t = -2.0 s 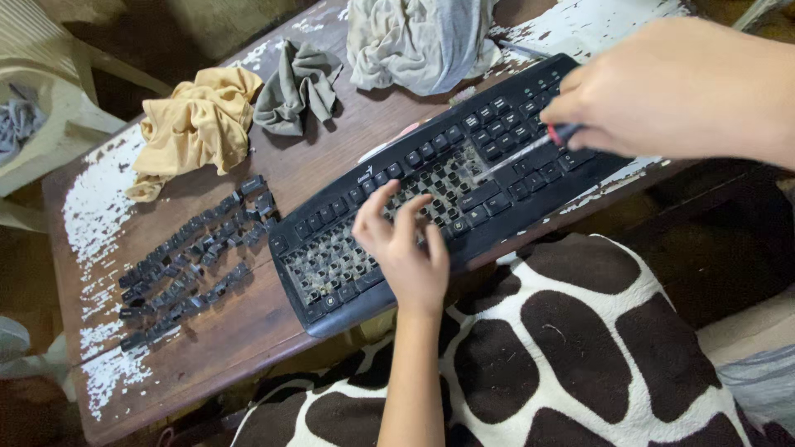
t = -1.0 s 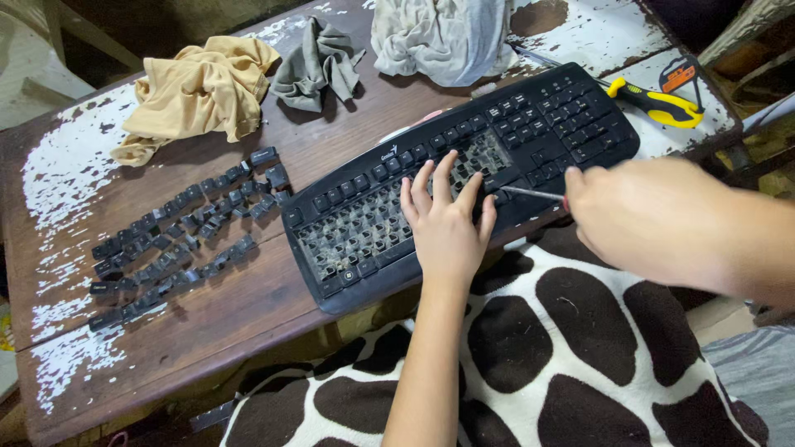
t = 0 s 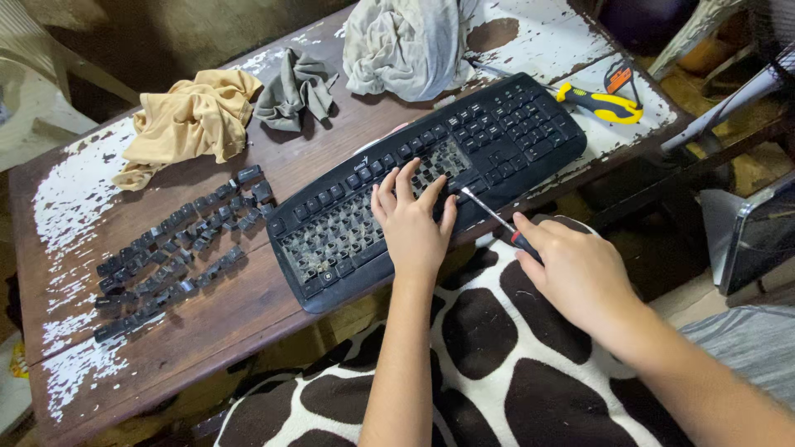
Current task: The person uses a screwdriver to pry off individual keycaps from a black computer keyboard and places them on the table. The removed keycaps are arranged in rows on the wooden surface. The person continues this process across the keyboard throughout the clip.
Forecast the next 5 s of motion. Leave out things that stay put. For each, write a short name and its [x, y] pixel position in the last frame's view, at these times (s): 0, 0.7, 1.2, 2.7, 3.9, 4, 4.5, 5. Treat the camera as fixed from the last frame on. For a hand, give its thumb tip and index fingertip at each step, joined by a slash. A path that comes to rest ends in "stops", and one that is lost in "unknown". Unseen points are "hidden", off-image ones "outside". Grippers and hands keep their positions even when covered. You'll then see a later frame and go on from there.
screwdriver with red and black handle: [515, 236] [510, 243] [506, 240] [550, 185] [567, 205] [557, 197] [489, 125] [455, 118]
wide black shift keycap: [463, 180] [463, 180] [463, 180] [463, 180] [455, 173] [455, 173] [441, 167] [439, 165]
left hand: [452, 199]/[442, 180] [454, 201]/[444, 184] [451, 198]/[438, 186] [457, 192]/[441, 180] [445, 183]/[431, 176] [445, 184]/[431, 177] [412, 189]/[389, 153] [417, 201]/[385, 169]
right hand: [516, 256]/[516, 221] [510, 255]/[510, 234] [508, 255]/[505, 230] [549, 201]/[548, 182] [560, 214]/[563, 193] [551, 207]/[554, 185] [496, 137]/[489, 118] [448, 172]/[438, 157]

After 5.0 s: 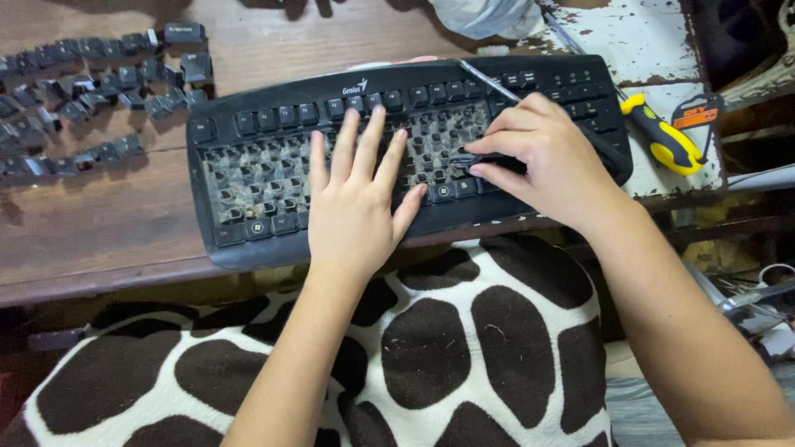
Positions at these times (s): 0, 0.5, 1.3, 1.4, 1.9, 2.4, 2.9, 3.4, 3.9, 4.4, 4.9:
screwdriver with red and black handle: [522, 104] [521, 117] [521, 117] [521, 117] [521, 117] [521, 117] [521, 117] [532, 123] [543, 130] [337, 258] [238, 283]
wide black shift keycap: [478, 160] [443, 166] [198, 144] [165, 159] [128, 164] [141, 147] [138, 150] [142, 169] stops
left hand: [425, 189]/[400, 130] [419, 183]/[394, 125] [185, 242]/[163, 204] [104, 254]/[74, 220] outside outside [9, 229]/outside [164, 242]/[130, 206] [257, 256]/[242, 225] [257, 253]/[237, 226] [253, 247]/[233, 229]
right hand: [479, 169]/[477, 145] [454, 172]/[452, 152] [232, 160]/[232, 133] [186, 170]/[181, 139] [159, 172]/[134, 138] [175, 158]/[151, 129] [160, 171]/[139, 135] [424, 112]/[427, 70] [563, 149]/[563, 114] [369, 270]/[360, 220] [291, 274]/[333, 258]

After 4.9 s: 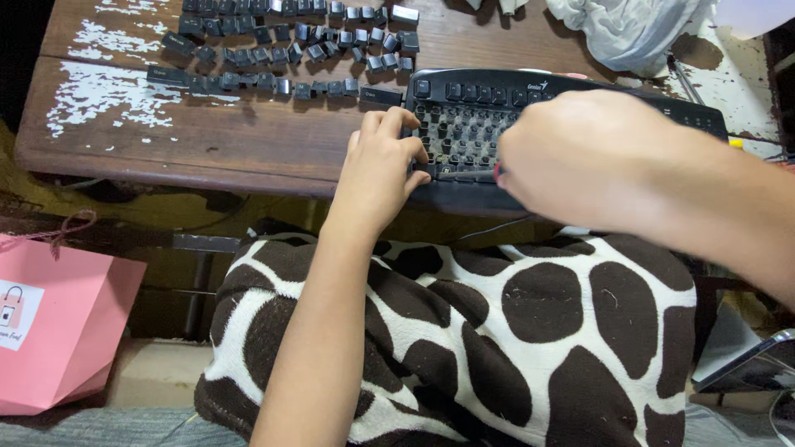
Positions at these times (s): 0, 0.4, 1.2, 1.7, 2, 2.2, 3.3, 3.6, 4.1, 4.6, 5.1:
screwdriver with red and black handle: [498, 174] [503, 189] [511, 199] [487, 241] [482, 243] [485, 241] [480, 215] [415, 187] [415, 187] [526, 202] [523, 188]
black Ctrl keycap: hidden hidden [423, 168] [422, 168] [420, 169] [420, 167] [295, 101] [201, 106] [188, 90] [163, 116] [163, 116]
left hand: [424, 182]/[420, 163] [424, 185]/[420, 162] [419, 179]/[418, 161] [422, 181]/[421, 162] [423, 184]/[421, 159] [424, 182]/[420, 160] [302, 121]/[293, 93] [211, 123]/[196, 105] [191, 99]/[187, 74] [389, 138]/[384, 117] [429, 174]/[429, 154]
right hand: [521, 183]/[548, 183] [534, 209]/[545, 208] [518, 217]/[522, 192] [485, 259]/[484, 228] [487, 252]/[469, 237] [482, 251]/[472, 229] [482, 223]/[467, 206] [422, 201]/[409, 178] [427, 194]/[414, 184] [534, 214]/[535, 209] [526, 203]/[560, 197]

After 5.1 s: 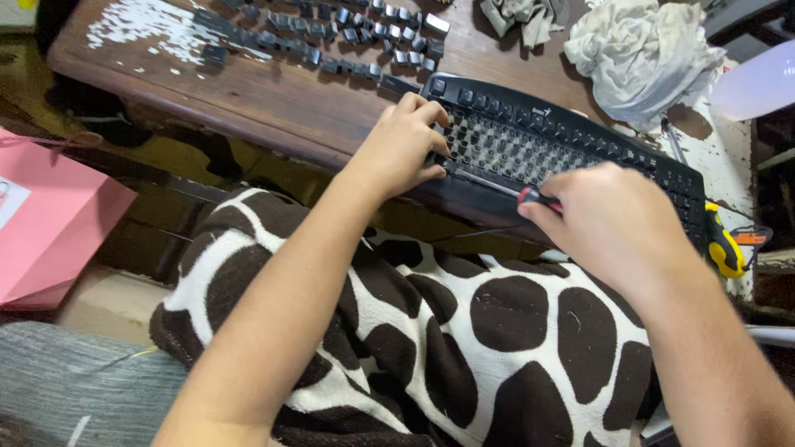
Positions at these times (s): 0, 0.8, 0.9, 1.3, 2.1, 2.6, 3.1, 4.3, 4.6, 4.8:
screwdriver with red and black handle: [524, 195] [510, 226] [503, 233] [493, 238] [508, 220] [486, 215] [486, 204] [544, 211] [548, 217] [548, 205]
black Windows keycap: [437, 163] [435, 158] [435, 157] [437, 158] [394, 85] [215, 37] [245, 57] [233, 60] stops
left hand: [440, 176]/[444, 157] [436, 178]/[443, 161] [435, 178]/[443, 161] [436, 173]/[440, 161] [401, 107]/[401, 83] [239, 62]/[233, 33] [258, 74]/[261, 41] [449, 186]/[456, 168] stops
right hand: [523, 212]/[555, 215] [514, 239]/[516, 235] [506, 244]/[502, 244] [491, 252]/[498, 249] [503, 236]/[506, 228] [485, 233]/[488, 223] [487, 220]/[485, 212] [546, 225]/[560, 207] [555, 228]/[565, 216] [548, 218]/[571, 209]

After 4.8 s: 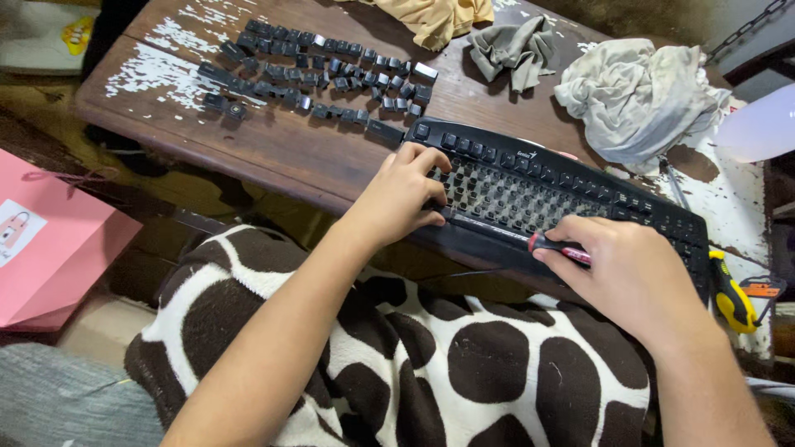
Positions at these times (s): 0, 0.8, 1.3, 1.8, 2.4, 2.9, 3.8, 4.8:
screwdriver with red and black handle: [533, 242] [520, 263] [511, 274] [512, 270] [528, 263] [531, 265] [618, 281] [590, 314]
black Alt keycap: [436, 207] [436, 207] [440, 207] [444, 209] [392, 160] [256, 136] [249, 114] [249, 114]
left hand: [439, 224]/[439, 205] [436, 223]/[437, 208] [442, 219]/[439, 204] [443, 224]/[438, 209] [396, 168]/[385, 160] [254, 142]/[246, 129] [483, 240]/[493, 214] [494, 245]/[499, 226]
right hand: [533, 255]/[557, 246] [520, 279]/[528, 257] [513, 286]/[514, 276] [513, 287]/[525, 270] [529, 279]/[530, 266] [529, 280]/[535, 267] [622, 306]/[626, 286] [589, 323]/[590, 310]

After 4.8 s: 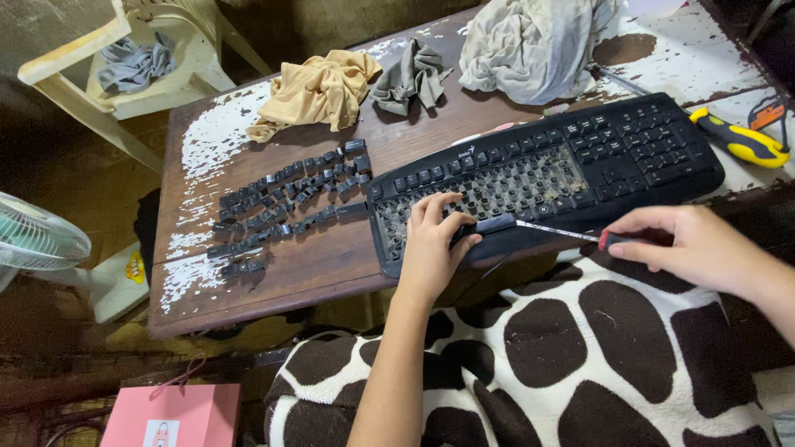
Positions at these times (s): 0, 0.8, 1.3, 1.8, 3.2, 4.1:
screwdriver with red and black handle: [604, 241] [589, 259] [581, 255] [549, 276] [553, 289] [536, 250]
long black spacebar keycap: [482, 226] [483, 229] [481, 227] [481, 227] [475, 227] [453, 226]
left hand: [479, 241]/[471, 224] [487, 239]/[481, 219] [487, 237]/[482, 222] [490, 236]/[482, 221] [466, 240]/[458, 220] [439, 239]/[429, 226]
right hand: [605, 250]/[603, 236] [594, 272]/[600, 253] [584, 267]/[589, 251] [545, 289]/[548, 280] [540, 298]/[545, 292] [536, 261]/[530, 245]

